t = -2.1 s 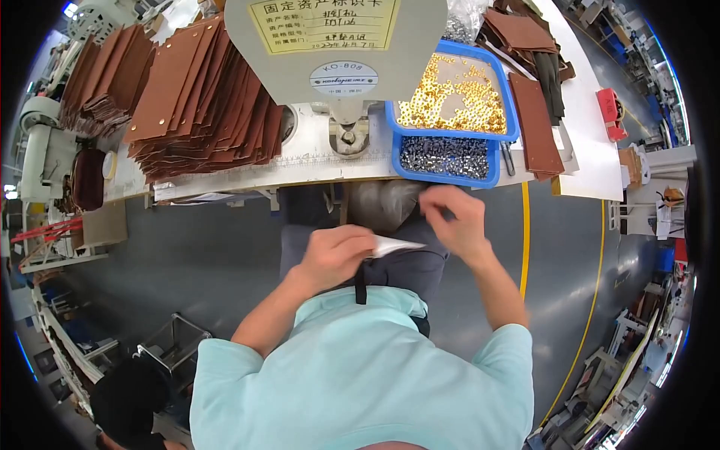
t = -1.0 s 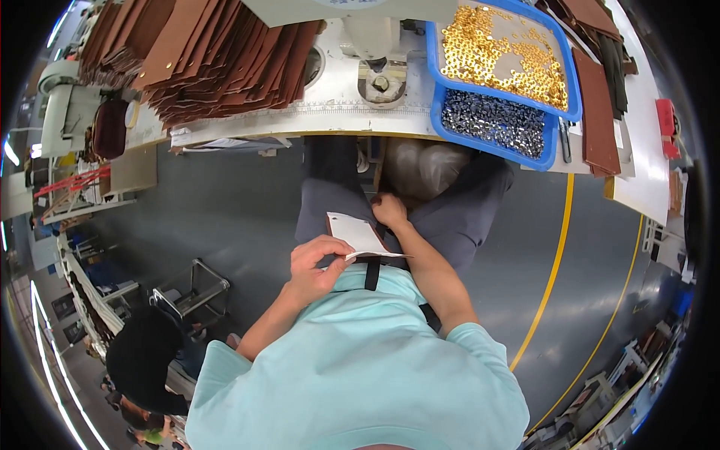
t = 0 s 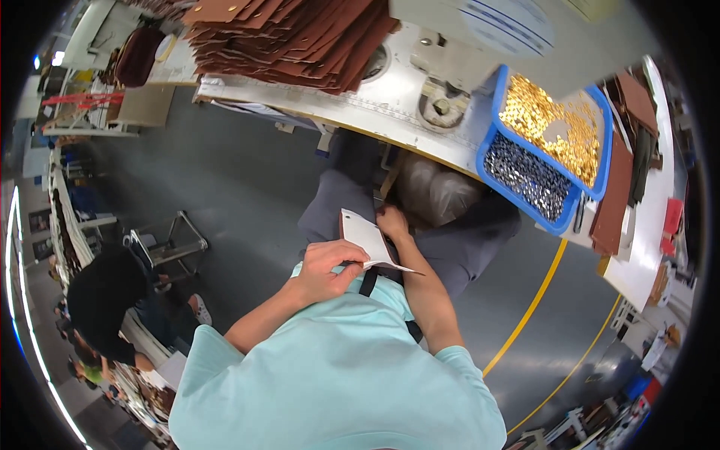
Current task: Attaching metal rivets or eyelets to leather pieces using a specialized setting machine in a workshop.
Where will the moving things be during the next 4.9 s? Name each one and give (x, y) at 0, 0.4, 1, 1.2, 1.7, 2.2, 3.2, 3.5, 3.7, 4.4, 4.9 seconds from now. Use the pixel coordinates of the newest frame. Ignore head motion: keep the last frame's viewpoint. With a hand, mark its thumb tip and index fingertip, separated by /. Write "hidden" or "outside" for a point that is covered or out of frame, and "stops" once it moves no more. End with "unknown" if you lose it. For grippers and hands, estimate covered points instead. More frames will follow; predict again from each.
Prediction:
brown leather piece with white backing: (369, 242) (348, 240) (321, 223) (318, 220) (331, 224) (367, 241) (400, 274) (400, 274) (400, 273) (399, 268) (401, 266)
open cardboard box with plastic bags: (434, 191) (424, 192) (421, 181) (428, 183) (432, 184) (441, 195) (461, 208) (488, 234) (495, 242) (497, 248) (500, 248)
left hand: (360, 262)/(361, 258) (351, 253)/(350, 250) (326, 246)/(321, 241) (318, 242)/(315, 234) (328, 251)/(325, 245) (356, 260)/(354, 255) (380, 261)/(380, 255) stops
right hand: (378, 214)/(377, 213) (384, 219)/(382, 219) (406, 203)/(398, 194) (417, 205)/(411, 198) (420, 199)/(420, 192) (439, 231)/(454, 227) (492, 265)/(496, 258) (499, 297)/(503, 293) (492, 308)/(495, 306) (485, 309)/(486, 307) (479, 300)/(486, 302)

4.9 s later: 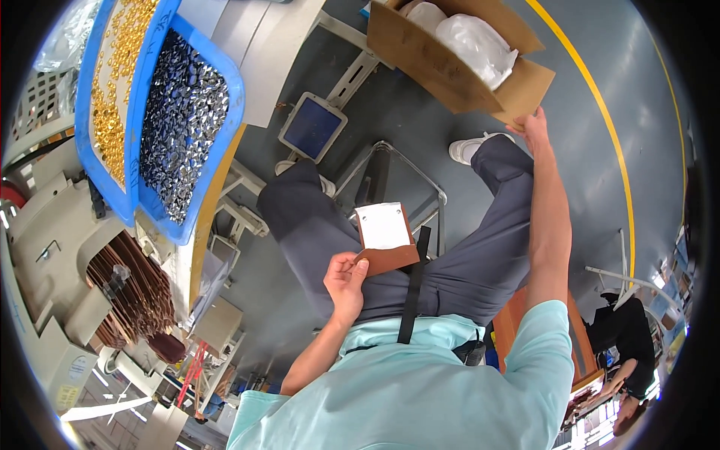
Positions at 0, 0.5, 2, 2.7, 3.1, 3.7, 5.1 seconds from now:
brown leather piece with white backing: (386, 238) (387, 238) (378, 245) (341, 221) (310, 239) (313, 259) (288, 262)
open cardboard box with plastic bags: (459, 54) (440, 59) (376, 103) (430, 110) (413, 106) (381, 99) (335, 147)
left hand: (362, 261)/(356, 256) (368, 259)/(362, 253) (360, 263)/(355, 258) (316, 232)/(310, 228) (288, 247)/(281, 244) (306, 268)/(303, 267) (279, 274)/(273, 268)
right hand: (518, 115)/(527, 105) (489, 133)/(492, 117) (410, 147)/(413, 132) (427, 151)/(430, 148) (349, 128)/(351, 107) (406, 125)/(404, 114) (401, 152)/(399, 141)

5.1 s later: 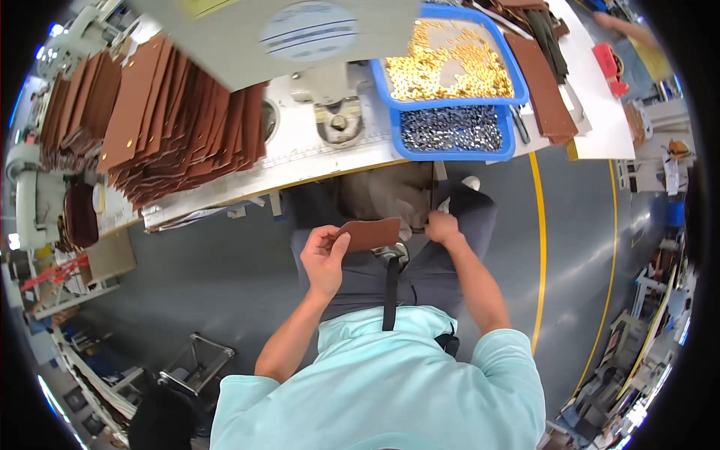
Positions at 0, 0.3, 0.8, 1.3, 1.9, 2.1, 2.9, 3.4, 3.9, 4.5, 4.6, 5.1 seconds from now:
brown leather piece with white backing: (369, 234) (414, 243) (401, 241) (402, 258) (392, 254) (391, 264) (412, 272) (408, 271) (397, 237) (385, 255) (386, 259) (402, 243)
left hand: (350, 238)/(346, 232) (389, 236)/(387, 224) (393, 265)/(402, 263) (384, 277)/(393, 275) (403, 284)/(410, 281) (403, 285)/(409, 281) (407, 283)/(412, 275) (410, 280)/(418, 249) (375, 252)/(386, 240) (367, 239)/(376, 224) (382, 241)/(392, 227) (400, 254)/(402, 233)
right hand: (427, 230)/(428, 222) (446, 220)/(439, 209) (465, 145)/(465, 134) (455, 126)/(457, 127) (421, 268)/(415, 262) (422, 275)/(416, 268) (423, 285)/(420, 271) (424, 271)/(424, 269) (426, 94)/(421, 84) (409, 203)/(409, 194) (402, 238)/(403, 231) (411, 240)/(412, 232)

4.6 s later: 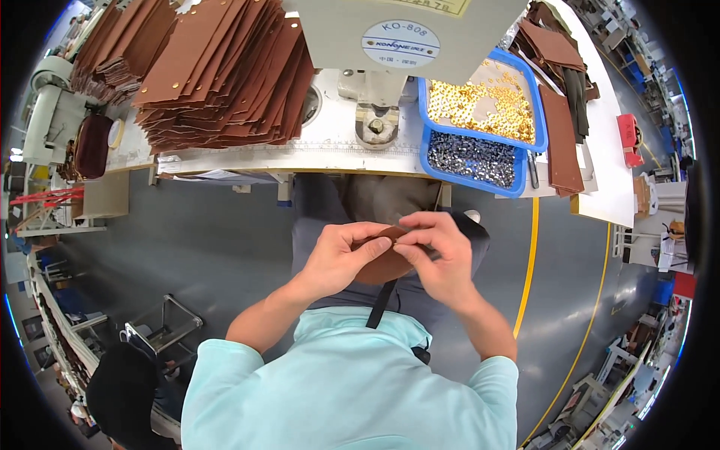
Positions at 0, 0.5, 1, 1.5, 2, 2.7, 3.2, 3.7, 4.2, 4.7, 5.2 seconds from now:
brown leather piece with white backing: (385, 259) (398, 248) (400, 233) (399, 244) (401, 255) (396, 265) (405, 272) (377, 268) (359, 299) (365, 259) (309, 225)
left hand: (385, 241)/(396, 231) (398, 258)/(403, 239) (386, 259)/(395, 259) (393, 281)/(398, 273) (391, 276)/(399, 274) (393, 276)/(396, 273) (397, 273)/(402, 266) (379, 285)/(377, 262) (367, 319)/(362, 300) (353, 274)/(356, 249) (238, 188)/(248, 184)
right hand: (403, 243)/(406, 236) (411, 247)/(413, 239) (456, 163)/(459, 157) (420, 251)/(420, 249) (417, 271)/(409, 262) (413, 271)/(408, 261) (409, 282)/(411, 257) (388, 268)/(394, 276) (373, 300)/(382, 314) (367, 281)/(382, 232) (379, 231)/(380, 228)

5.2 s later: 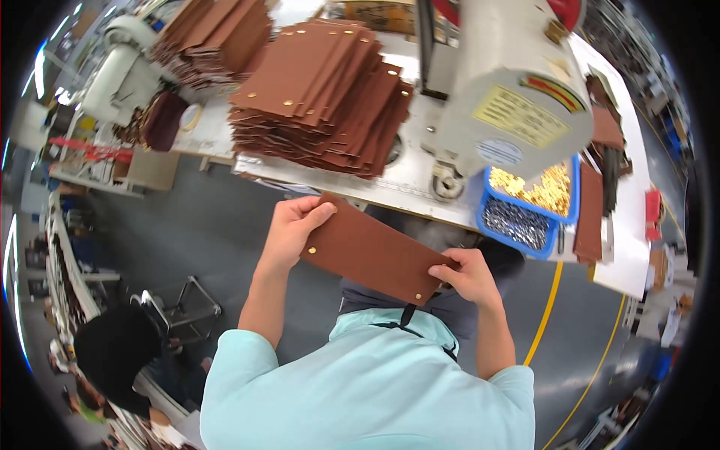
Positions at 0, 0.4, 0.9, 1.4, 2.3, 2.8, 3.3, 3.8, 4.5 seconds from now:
brown leather piece with white backing: (376, 252) (347, 221) (283, 47) (310, 62) stops
brown leather piece with white backing: (589, 211) (589, 211) (589, 211) (589, 211) (585, 207) (508, 267) (466, 263) (459, 267) (457, 270)
left hand: (331, 209)/(338, 207) (343, 264)/(335, 208) (268, 38)/(268, 27) (271, 59)/(260, 46) (451, 279)/(451, 273) (497, 268)/(503, 251) (466, 238)/(467, 241) (465, 231)/(470, 224) (460, 243)/(464, 233)
right hand: (433, 270)/(433, 267) (407, 254)/(404, 249) (412, 256)/(405, 248) (458, 266)/(456, 258) (587, 231)/(598, 229) (498, 309)/(499, 294) (538, 192)/(542, 187) stops

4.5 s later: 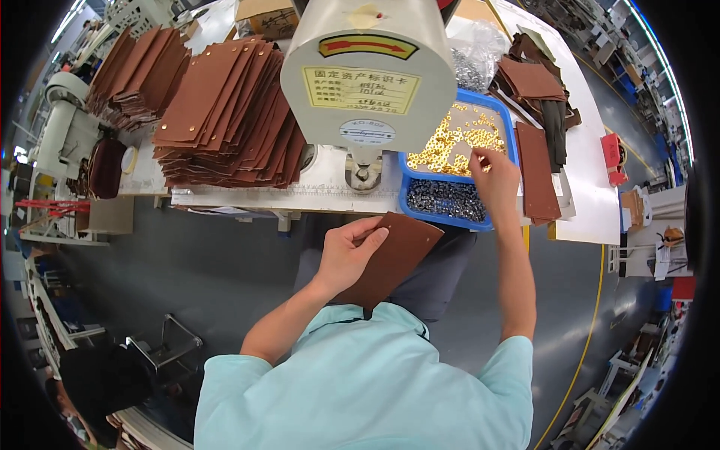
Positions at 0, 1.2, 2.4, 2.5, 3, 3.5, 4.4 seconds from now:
brown leather piece with white backing: (388, 260) (400, 266) (403, 264) (401, 263) (380, 259) (375, 256) (382, 281)
small silver rivet part: hidden hidden hidden (465, 208) (402, 281) hidden hidden
left hand: (383, 232)/(388, 220) (394, 261)/(392, 248) (391, 284)/(395, 282) (390, 288)/(394, 284) (389, 294)/(391, 295) (385, 290)/(388, 289) (371, 274)/(377, 271)
right hand: (471, 161)/(472, 157) (449, 206)/(450, 196) (450, 198)/(449, 193) (447, 205)/(448, 198) (409, 287)/(400, 273) (401, 285)/(399, 280) (383, 289)/(386, 278)

